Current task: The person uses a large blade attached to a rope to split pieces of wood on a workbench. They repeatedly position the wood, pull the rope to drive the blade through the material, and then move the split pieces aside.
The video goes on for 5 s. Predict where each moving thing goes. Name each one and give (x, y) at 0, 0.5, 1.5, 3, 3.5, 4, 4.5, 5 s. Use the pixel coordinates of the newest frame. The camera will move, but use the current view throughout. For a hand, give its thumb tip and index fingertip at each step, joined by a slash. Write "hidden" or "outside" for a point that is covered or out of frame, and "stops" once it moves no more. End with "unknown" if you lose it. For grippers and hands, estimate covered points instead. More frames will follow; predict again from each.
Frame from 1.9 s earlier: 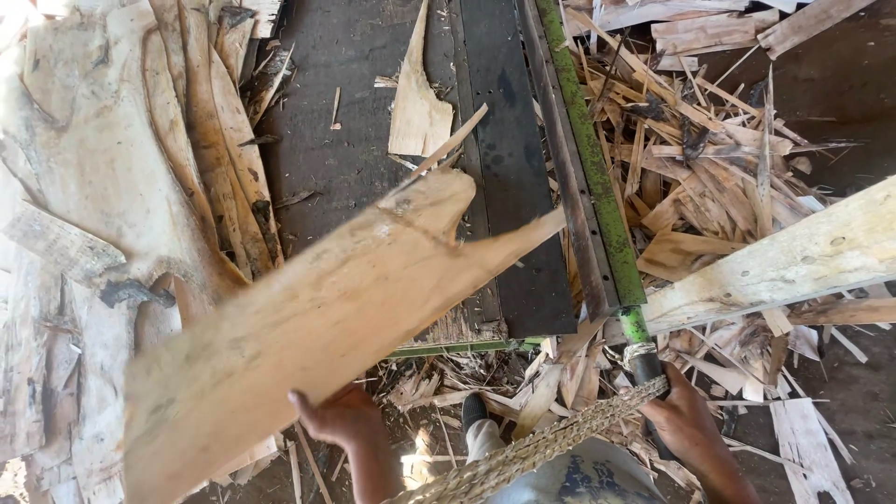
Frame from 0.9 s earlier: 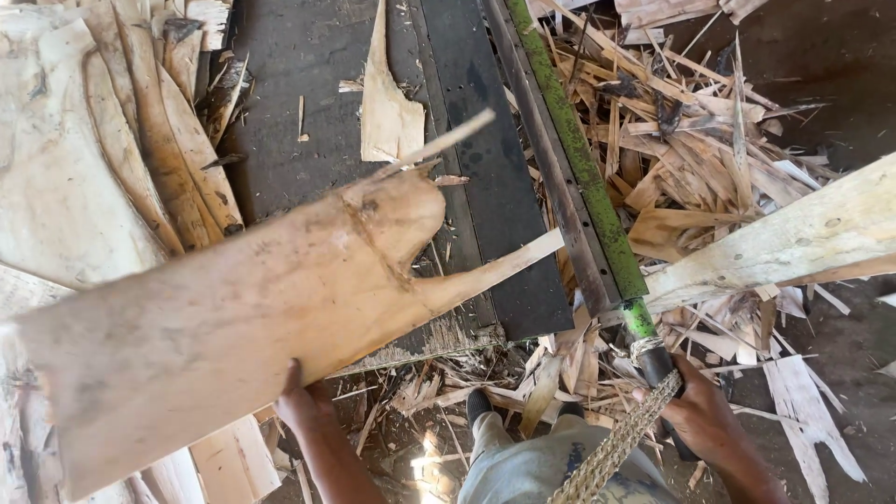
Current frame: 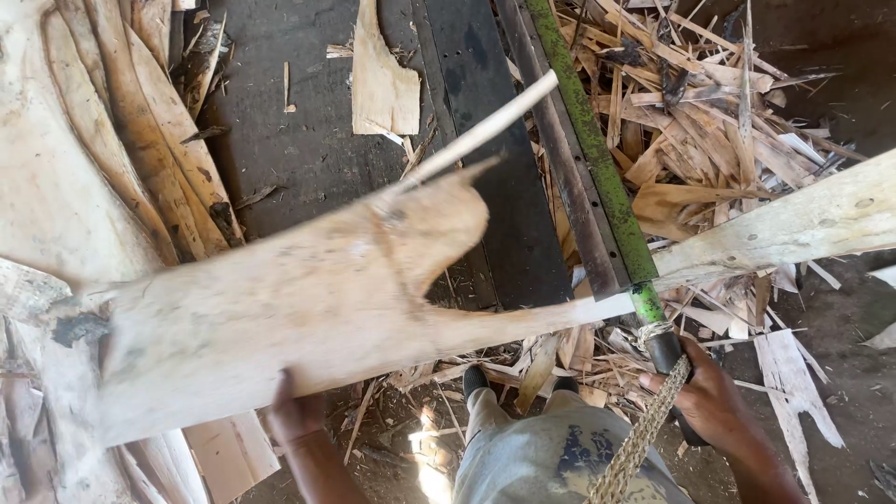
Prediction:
short notched wood veneer sheet: (287, 315) (274, 334) (348, 254) (368, 224) (331, 213) (469, 177) (460, 146) (456, 133)
green lever blade with handle and rope: (585, 175) (585, 174) (581, 178) (554, 175) (569, 143) (575, 156) (572, 162) (581, 141)
left hand: (287, 367)/(292, 360) (281, 382)/(271, 371) (348, 293)/(351, 291) (379, 256)/(378, 258) (330, 243)/(316, 221) (419, 291)/(410, 273) (431, 259)/(420, 244) (431, 250)/(409, 234)
right hand: (643, 379)/(657, 348) (648, 377)/(661, 346) (636, 372)/(652, 339) (610, 367)/(618, 340) (638, 365)/(650, 339) (628, 366)/(644, 336) (633, 362)/(655, 323) (649, 355)/(664, 330)

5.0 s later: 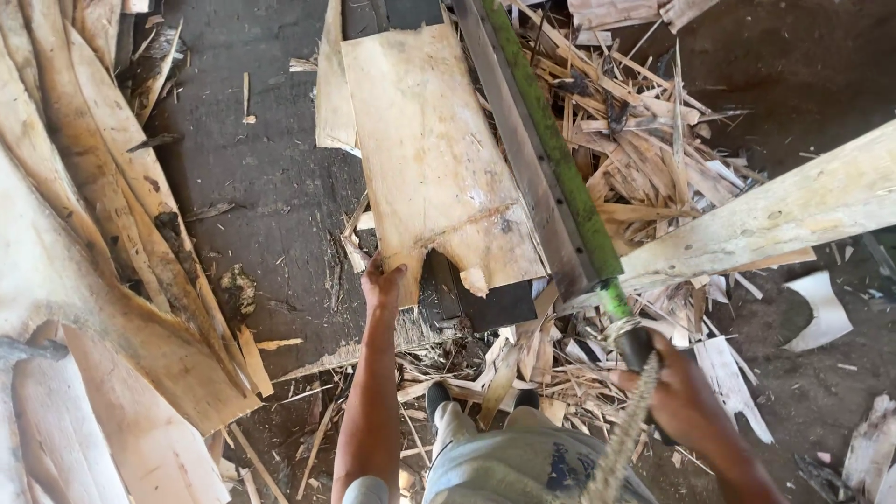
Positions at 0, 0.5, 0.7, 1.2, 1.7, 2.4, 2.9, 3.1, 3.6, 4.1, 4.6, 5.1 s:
short notched wood veneer sheet: (431, 154) (433, 157) (420, 169) (416, 176) (416, 176) (417, 188) (418, 128) (419, 167) (417, 186) (428, 166) stops
green lever blade with handle and rope: (549, 168) (532, 191) (546, 185) (540, 192) (547, 189) (540, 180) (544, 188) (535, 186) (538, 205) (535, 196) (534, 199) (549, 193)
small wood chip: (475, 281) (475, 281) (475, 281) (453, 311) hidden hidden hidden hidden hidden hidden hidden hidden
left hand: (403, 268)/(381, 251) (405, 276)/(388, 259) (389, 288)/(358, 273) (462, 322)/(449, 293) (488, 349)/(498, 342) (507, 295)/(471, 265) (373, 280)/(383, 258) (372, 318)/(374, 299) (395, 304)/(373, 272) (402, 279)/(381, 247) (407, 285)/(387, 252) (409, 284)/(386, 255)
right hand: (611, 372)/(625, 348) (582, 383)/(593, 361) (590, 369)/(605, 348) (588, 370)/(608, 354) (587, 387)/(600, 369) (591, 393)/(594, 367) (590, 399)/(594, 373) (591, 393)/(594, 362) (591, 407)/(603, 360) (579, 395)/(600, 348) (579, 395)/(602, 351) (606, 393)/(628, 340)

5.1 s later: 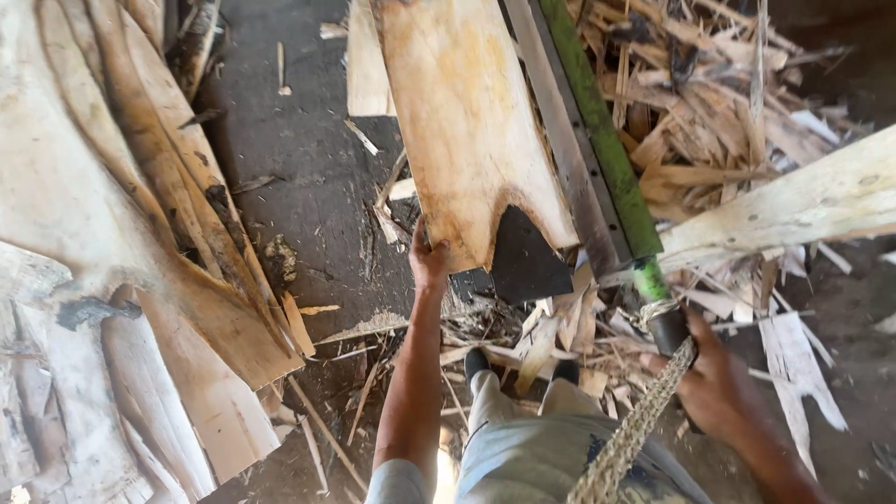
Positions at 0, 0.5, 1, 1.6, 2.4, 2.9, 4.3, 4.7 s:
short notched wood veneer sheet: (462, 119) (474, 118) (457, 209) (343, 442) outside hidden hidden hidden
green lever blade with handle and rope: (591, 147) (571, 165) (596, 161) outside stops
left hand: (443, 245)/(421, 216) (454, 252)/(437, 229) (432, 320)/(424, 300) (401, 422)/(392, 389) outside outside (130, 489)/outside (138, 490)/(83, 489)
right hand: (641, 357)/(669, 305) (616, 362)/(642, 333) (638, 361)/(645, 344) (686, 377)/(651, 339) (404, 390)/(411, 376) (308, 486)/(315, 465) (256, 366)/(289, 327) (252, 370)/(289, 316)

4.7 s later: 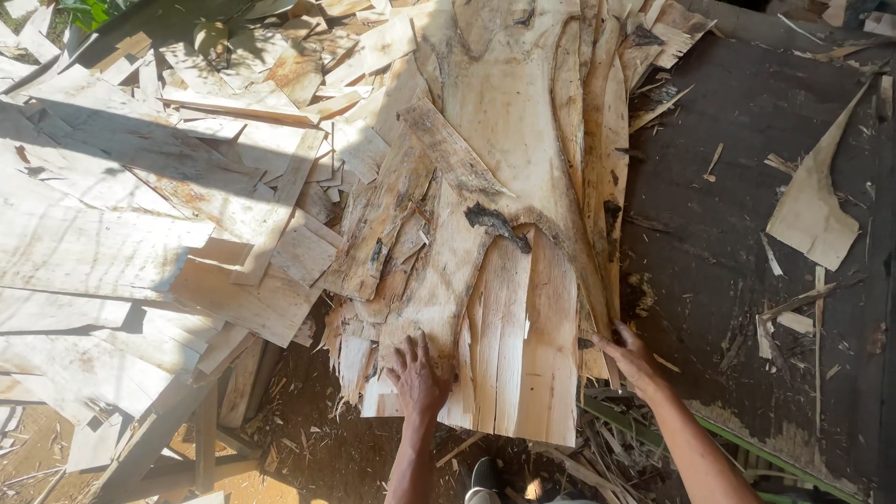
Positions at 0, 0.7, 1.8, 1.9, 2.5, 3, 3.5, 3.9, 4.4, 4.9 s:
long forked wood veneer sheet: (501, 119) (501, 94) (520, 201) (521, 199) (511, 196) (543, 191) (753, 177) (744, 272) (767, 286) (755, 273)
left hand: (454, 363)/(418, 333) (454, 338)/(427, 312) (458, 354)/(449, 352) (456, 357)/(449, 358) (464, 310)/(457, 309) (504, 335)/(501, 317) (710, 337)/(695, 320) (674, 413)/(656, 397) (703, 395)/(693, 400) (735, 401)/(725, 386)
right hand: (594, 339)/(620, 321) (650, 316)/(652, 282) (649, 447)/(661, 428) (658, 442)/(680, 438) (671, 468)/(682, 455) outside outside outside outside outside

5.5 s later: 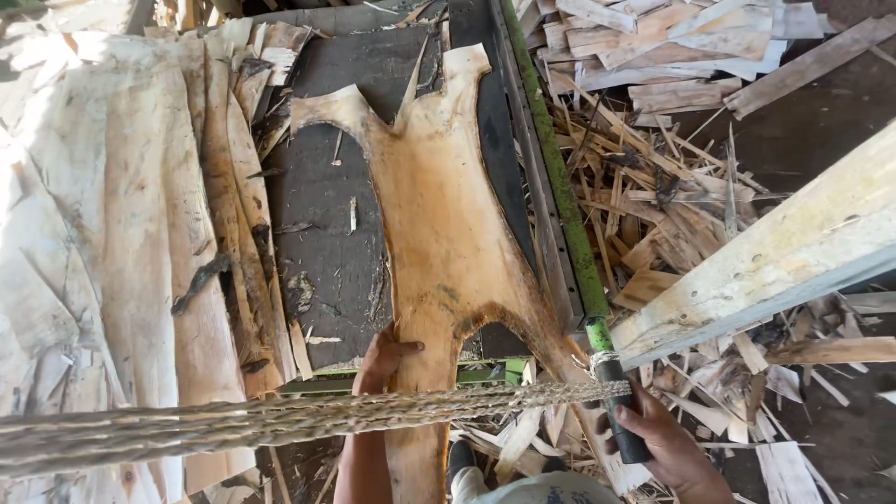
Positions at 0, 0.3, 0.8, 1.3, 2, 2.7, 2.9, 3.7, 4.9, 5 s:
long forked wood veneer sheet: (441, 221) (455, 203) (469, 217) (466, 197) (471, 197) (458, 210) (448, 225) (438, 254) (382, 134) (389, 135)
green lever blade with handle and rope: (557, 203) (570, 203) (567, 192) (563, 212) (558, 236) (567, 222) (564, 224) (574, 227) (561, 220) (565, 219)
left hand: (423, 344)/(416, 317) (426, 337)/(420, 306) (433, 331)/(423, 305) (434, 324)/(427, 299) (440, 309)/(430, 286) (425, 327)/(414, 303) (405, 352)/(396, 326) (505, 370)/(470, 326) (349, 248)/(358, 225) (349, 236)/(355, 218)
right hand: (617, 407)/(606, 383) (608, 417)/(617, 391) (608, 409)/(626, 376) (601, 417)/(620, 388) (592, 435)/(607, 410) (612, 423)/(629, 387) (611, 428)/(631, 390) (610, 429)/(637, 395) (599, 425)/(619, 398) (597, 429)/(620, 398)

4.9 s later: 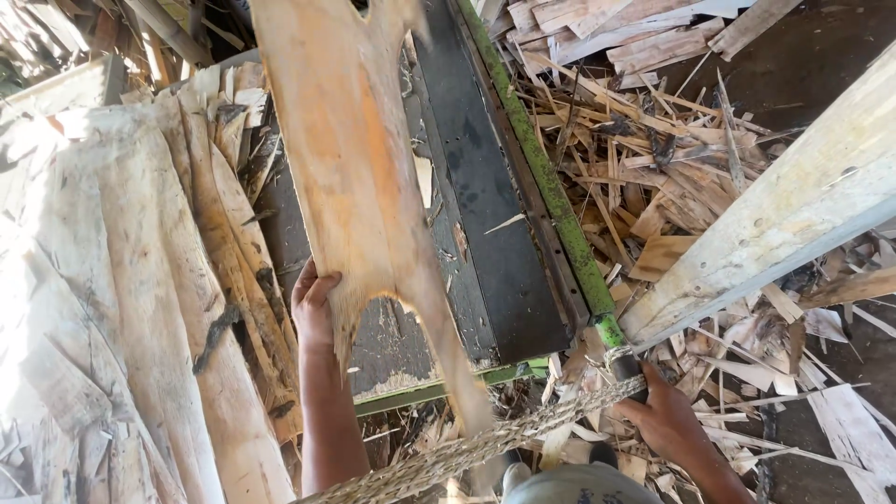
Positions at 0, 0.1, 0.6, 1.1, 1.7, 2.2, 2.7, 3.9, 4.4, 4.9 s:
long forked wood veneer sheet: (343, 161) (352, 159) (412, 217) (417, 252) (441, 228) (444, 223) (441, 213) (447, 185) stops
green lever blade with handle and rope: (543, 203) (547, 202) (557, 204) (557, 204) (557, 204) (548, 212) (549, 206) (552, 216) (549, 224) (555, 228)
left hand: (335, 280)/(340, 255) (334, 266)/(336, 247) (402, 302)/(400, 299) (419, 336)/(401, 311) (434, 321)/(418, 297) (437, 310)/(426, 287) (440, 304)/(429, 282) (439, 271)/(427, 251) (444, 269)/(428, 250) (436, 262)/(428, 260)
right hand: (615, 402)/(633, 371) (614, 407)/(633, 370) (617, 424)/(624, 411) (658, 443)/(661, 432) (689, 473)/(687, 453) (653, 404)/(649, 382) (629, 418)/(643, 386) (617, 409)/(638, 385) (609, 422)/(625, 402) (622, 418)/(649, 388)

